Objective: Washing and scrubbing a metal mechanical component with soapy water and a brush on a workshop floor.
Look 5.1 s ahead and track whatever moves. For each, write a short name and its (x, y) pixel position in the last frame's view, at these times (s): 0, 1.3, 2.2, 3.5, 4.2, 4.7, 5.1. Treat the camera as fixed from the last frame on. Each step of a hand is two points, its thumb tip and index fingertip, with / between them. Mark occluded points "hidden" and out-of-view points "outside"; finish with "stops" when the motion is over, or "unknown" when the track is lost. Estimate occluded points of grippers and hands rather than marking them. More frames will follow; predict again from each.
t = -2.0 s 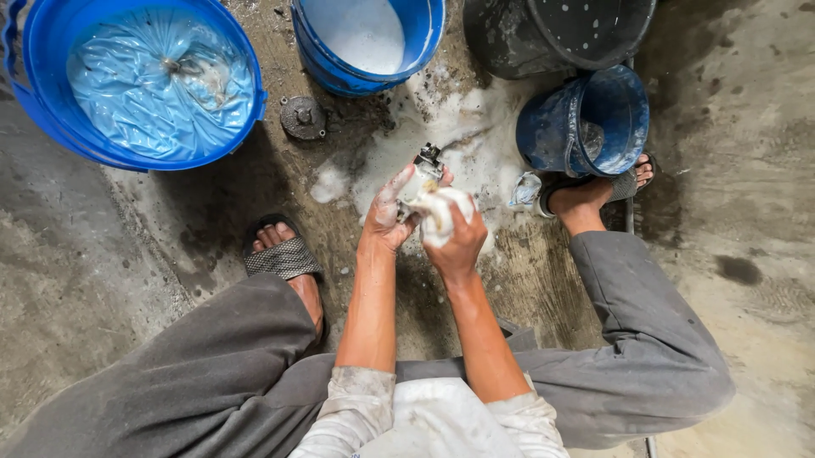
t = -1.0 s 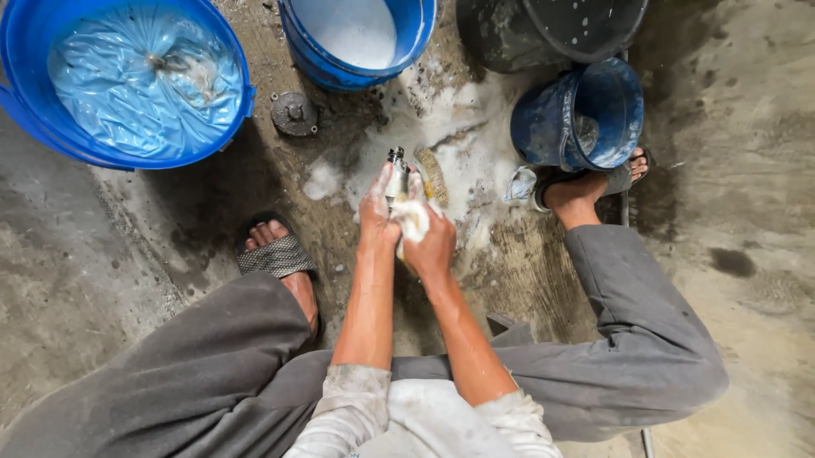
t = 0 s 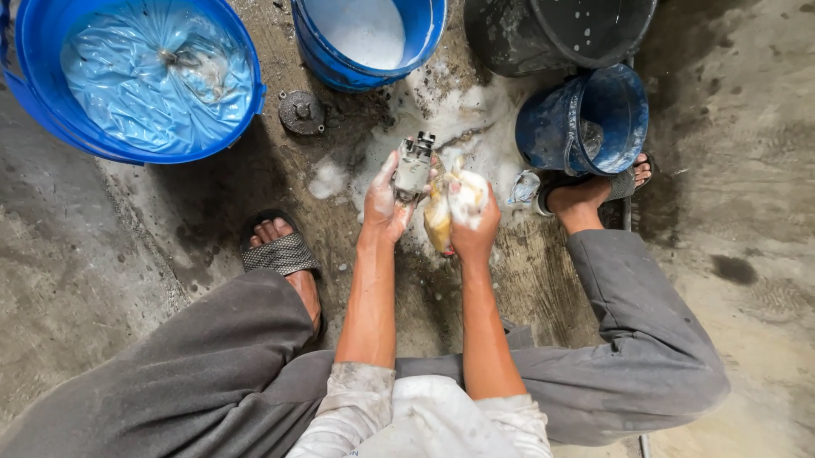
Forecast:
small cylindrical metal motor part: (413, 168) (428, 171) (421, 171) (367, 161) (375, 161) (396, 182) (410, 185)
soapy yellow-brown sponge: (456, 204) (454, 172) (464, 98) outside stops
wire brush with red handle: (447, 191) (447, 191) (447, 191) (446, 88) (365, 5) (445, 199) (454, 202)
left hand: (392, 150)/(411, 145) (430, 159)/(428, 155) (409, 154)/(412, 137) (346, 152)/(356, 151) (399, 176)/(387, 168) (415, 208)/(407, 196) (430, 216)/(422, 196)
right hand: (444, 185)/(454, 179) (449, 184)/(463, 159) (458, 85)/(468, 68) (444, 132)/(457, 143) (416, 57)/(429, 52) (460, 216)/(458, 228) (474, 211)/(470, 230)

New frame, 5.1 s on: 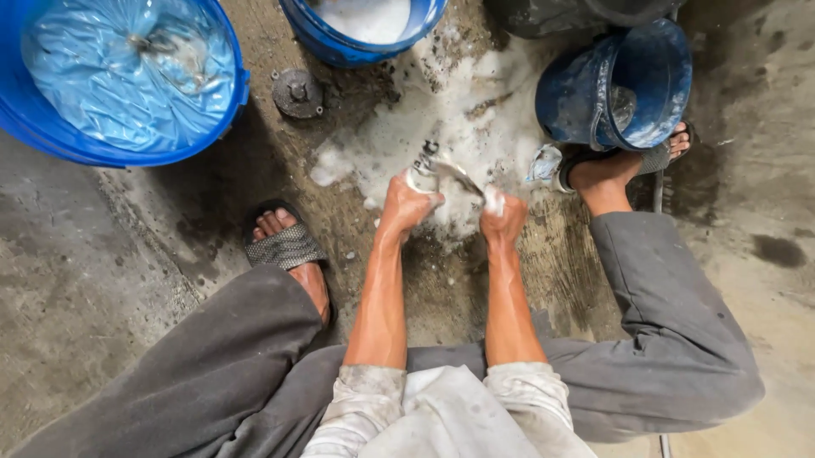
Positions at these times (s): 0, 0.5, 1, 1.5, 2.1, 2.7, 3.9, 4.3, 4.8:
small cylindrical metal motor part: (424, 169) (429, 161) (434, 168) (436, 156) (441, 166) (434, 148) (422, 147) (426, 154) (438, 149)
wire brush with red handle: (471, 186) (476, 174) (460, 178) (477, 176) (475, 178) (478, 166) (466, 166) (467, 175) (480, 179)
left hand: (445, 203)/(437, 180) (443, 200)/(438, 181) (445, 196)/(443, 180) (447, 191)/(445, 176) (450, 182)/(445, 170) (450, 186)/(443, 167) (427, 172)/(422, 169) (423, 175)/(418, 169) (433, 158)/(424, 159)
right hand: (493, 193)/(490, 214) (495, 180)/(494, 202) (480, 179)/(482, 196) (494, 179)/(487, 199) (487, 177)/(484, 197) (494, 175)/(486, 195) (489, 174)/(486, 194) (489, 182)/(487, 199) (492, 189)/(493, 202)

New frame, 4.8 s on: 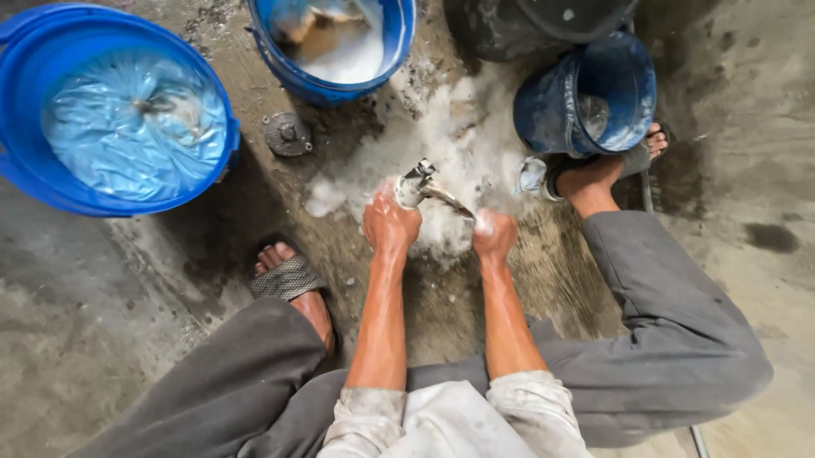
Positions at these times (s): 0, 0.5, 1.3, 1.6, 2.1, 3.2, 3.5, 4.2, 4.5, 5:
small cylindrical metal motor part: (413, 186) (409, 192) (414, 189) (410, 183) (407, 185) (406, 186) (415, 200) (413, 198) (414, 185) (364, 188)
wire brush with red handle: (458, 207) (454, 208) (458, 207) (468, 198) (480, 194) (472, 209) (464, 205) (442, 201) (452, 188) (374, 61)
left hand: (408, 195)/(401, 197) (412, 194)/(403, 194) (411, 202)/(406, 189) (428, 201)/(411, 192) (389, 179)/(414, 184) (426, 209)/(408, 188) (420, 226)/(413, 221) (408, 225)/(402, 219) (414, 215)/(406, 206) (351, 181)/(373, 189)
right hand: (474, 215)/(477, 227) (467, 210)/(474, 222) (478, 209)/(477, 225) (491, 204)/(486, 224) (490, 204)/(474, 223) (485, 206)/(476, 225) (486, 205)/(492, 217) (464, 197)/(471, 213) (473, 187)/(475, 202) (403, 87)/(419, 89)

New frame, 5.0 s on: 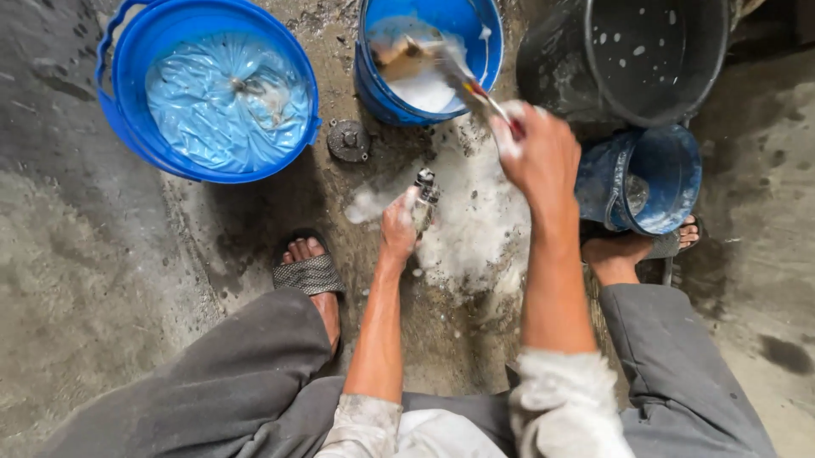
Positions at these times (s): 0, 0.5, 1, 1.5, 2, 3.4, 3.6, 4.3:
small cylindrical metal motor part: (422, 202) (413, 183) (428, 208) (458, 230) (465, 227) (455, 213) (458, 223) (443, 214)
wire brush with red handle: (476, 93) (426, 78) (477, 234) (492, 244) (488, 242) (505, 240) (486, 233) (523, 237)
left hand: (413, 192)/(428, 205) (399, 182)/(411, 175) (417, 191)/(426, 199) (459, 213)/(457, 215) (461, 215)/(459, 217) (474, 228)/(459, 213) (475, 241)/(460, 217) (443, 213)/(439, 203)
right hand: (496, 123)/(508, 129) (454, 84)/(455, 73) (493, 238)/(485, 255) (511, 242)/(492, 255) (506, 244)/(489, 258) (520, 242)/(505, 254) (511, 230)/(499, 247) (527, 246)/(504, 259)

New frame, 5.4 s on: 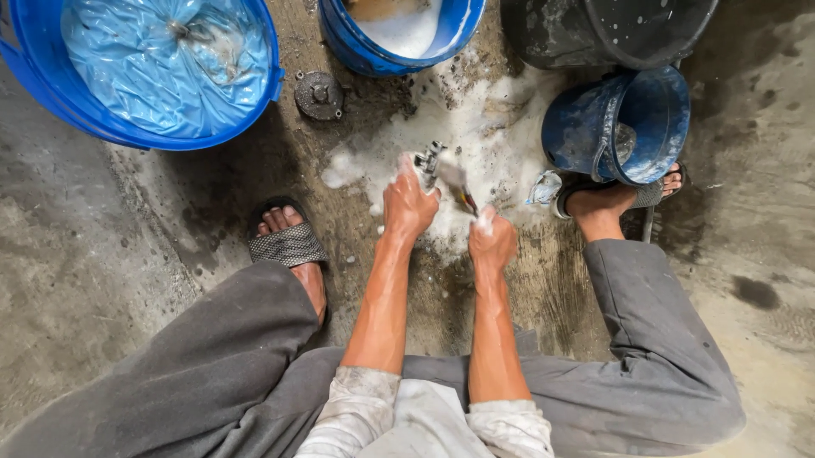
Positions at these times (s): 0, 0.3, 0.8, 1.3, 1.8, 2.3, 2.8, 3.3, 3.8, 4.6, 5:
small cylindrical metal motor part: (427, 168) (432, 166) (439, 177) (441, 177) (429, 150) (419, 154) (399, 157) (392, 160) (412, 173) (426, 180) (419, 177)
wire brush with red handle: (466, 200) (469, 191) (472, 204) (477, 182) (469, 201) (459, 196) (471, 190) (466, 198) (447, 196) (446, 200) (455, 213)
left hand: (437, 186)/(418, 161) (446, 194)/(412, 152) (455, 202)/(428, 163) (455, 201)/(433, 156) (454, 171)/(428, 135) (417, 138)/(424, 146) (364, 134)/(406, 145) (362, 130)/(397, 150) (397, 145)/(409, 152) (412, 148)/(427, 157) (405, 148)/(421, 157)
right hand: (491, 212)/(472, 229) (489, 204)/(475, 220) (476, 220)/(479, 225) (472, 206)/(477, 212) (482, 214)/(477, 229) (464, 219)/(463, 229) (485, 202)/(464, 225) (482, 201)/(454, 226) (472, 202)/(453, 220) (467, 207)/(453, 219) (475, 214)/(460, 230)

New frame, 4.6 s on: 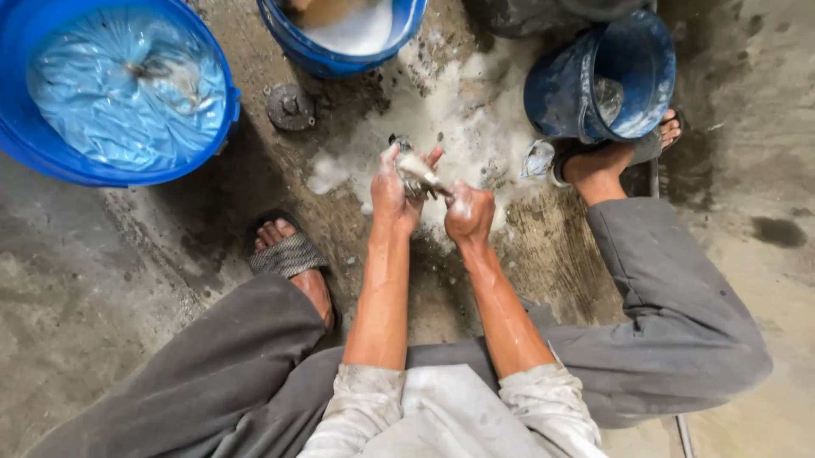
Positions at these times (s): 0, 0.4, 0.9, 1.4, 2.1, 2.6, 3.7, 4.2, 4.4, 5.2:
small cylindrical metal motor part: (409, 169) (402, 168) (411, 162) (410, 159) (385, 156) (388, 164) (380, 166) (377, 168) (375, 166) (361, 160)
soapy yellow-brown sponge: (325, 8) (325, 8) (325, 8) hidden hidden hidden hidden hidden hidden outside
wire brush with red handle: (437, 186) (448, 197) (459, 192) (446, 195) (399, 114) (396, 124) (415, 171) stops
left hand: (389, 140)/(406, 146) (383, 142)/(401, 147) (397, 141)/(411, 146) (392, 138)/(407, 140) (363, 134)/(380, 134) (366, 137)/(380, 144) (360, 136)/(370, 138) (356, 140)/(367, 142) (354, 139)/(364, 140) (340, 136)/(352, 130)
right hand: (459, 189)/(448, 203) (468, 194)/(457, 212) (477, 185)/(476, 206) (470, 182)/(468, 204) (387, 145)/(422, 162) (389, 152)/(425, 156) (376, 160)/(373, 148) (378, 165)/(368, 155) (379, 168)/(370, 153) outside

